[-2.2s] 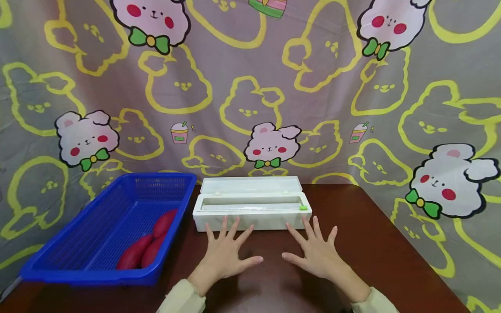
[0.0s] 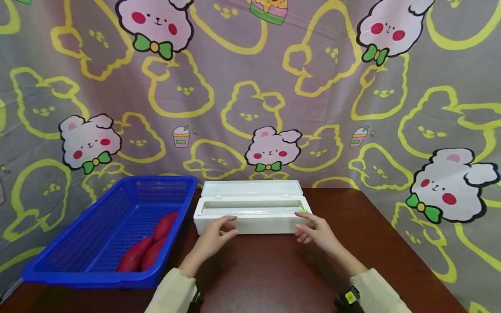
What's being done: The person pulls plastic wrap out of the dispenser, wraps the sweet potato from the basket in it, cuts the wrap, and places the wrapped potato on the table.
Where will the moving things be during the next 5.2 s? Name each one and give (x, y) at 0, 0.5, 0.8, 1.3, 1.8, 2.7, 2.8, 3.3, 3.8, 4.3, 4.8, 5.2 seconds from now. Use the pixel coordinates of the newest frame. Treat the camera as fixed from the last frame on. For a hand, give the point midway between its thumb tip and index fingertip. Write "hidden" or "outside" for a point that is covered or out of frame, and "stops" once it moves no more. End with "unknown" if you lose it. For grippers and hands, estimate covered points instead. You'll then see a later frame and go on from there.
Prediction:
left hand: (237, 225) (225, 212) (223, 210) (218, 210) (219, 212) (220, 209) (220, 210) (219, 213) (219, 209) (218, 208) (217, 204) (216, 203)
right hand: (295, 221) (292, 213) (289, 211) (291, 210) (295, 213) (294, 210) (294, 211) (294, 210) (293, 207) (292, 205) (294, 203) (295, 201)

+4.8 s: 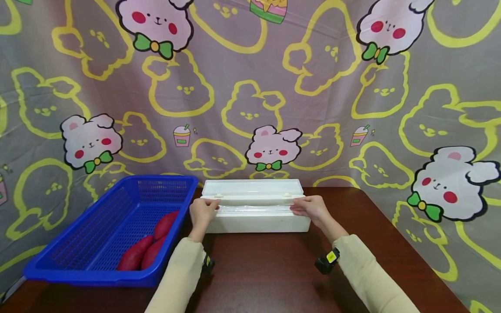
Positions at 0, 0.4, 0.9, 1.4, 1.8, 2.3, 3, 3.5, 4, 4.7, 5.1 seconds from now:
clear plastic wrap: (255, 205) (255, 204) (255, 203) (256, 201) (256, 198) (256, 194) (256, 192) (256, 192) (256, 189) (256, 186) (256, 182)
left hand: (218, 203) (216, 202) (215, 199) (215, 195) (215, 191) (215, 188) (215, 185) (216, 186) (215, 181) (213, 172) (212, 168)
right hand: (294, 202) (295, 200) (296, 200) (297, 195) (298, 191) (299, 186) (299, 182) (297, 183) (298, 180) (300, 173) (300, 169)

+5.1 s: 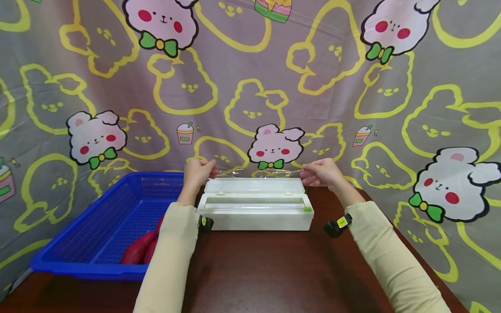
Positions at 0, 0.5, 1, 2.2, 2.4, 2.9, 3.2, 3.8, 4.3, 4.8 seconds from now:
clear plastic wrap: (258, 180) (259, 177) (259, 173) (258, 167) (258, 167) (258, 163) (258, 163) (259, 168) (258, 186) (259, 225)
left hand: (215, 165) (216, 160) (215, 155) (213, 142) (212, 140) (211, 135) (210, 134) (206, 143) (200, 170) (193, 223)
right hand: (302, 168) (303, 164) (304, 157) (307, 146) (307, 144) (310, 139) (312, 138) (315, 145) (323, 174) (331, 237)

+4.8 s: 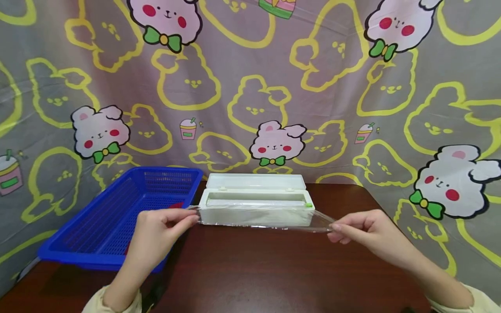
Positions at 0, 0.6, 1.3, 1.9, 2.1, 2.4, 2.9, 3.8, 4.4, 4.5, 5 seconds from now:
clear plastic wrap: (261, 219) (256, 246) (257, 262) stops
left hand: (197, 217) (194, 252) (203, 298) (206, 305) (206, 306) (205, 304) (200, 280) (183, 224) (170, 201) (167, 197) (166, 187)
right hand: (332, 231) (323, 289) (313, 297) stops

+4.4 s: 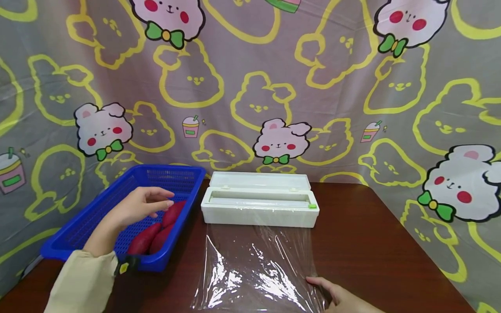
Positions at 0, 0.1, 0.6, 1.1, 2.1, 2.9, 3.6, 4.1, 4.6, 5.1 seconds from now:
red sweet potato: (173, 214) (173, 214) (173, 214) (173, 214) (173, 214) (173, 211) (170, 206) (173, 188) (182, 177) (209, 181)
left hand: (172, 201) (169, 197) (168, 187) (174, 183) (170, 202) (173, 211) (166, 206) (170, 189) (179, 176) (203, 180)

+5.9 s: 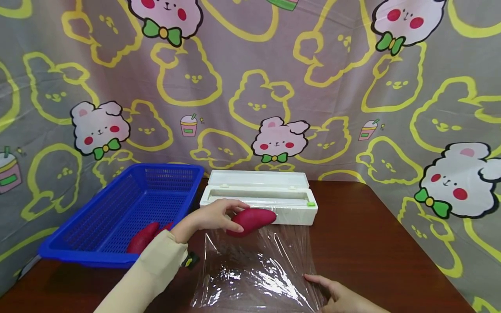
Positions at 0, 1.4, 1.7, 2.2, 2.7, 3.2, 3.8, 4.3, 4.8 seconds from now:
clear plastic wrap: (258, 264) (258, 264) (258, 264) (258, 264) (261, 264) (262, 264) (262, 261) (262, 255) (263, 252)
red sweet potato: (251, 220) (259, 270) stops
left hand: (245, 221) (253, 267) (252, 261) (215, 294) (202, 309) (200, 307) (202, 305) (211, 287) (212, 275)
right hand: (311, 296) (312, 297) (312, 295) (321, 312) outside (322, 312) (321, 307) (321, 297) (322, 280)

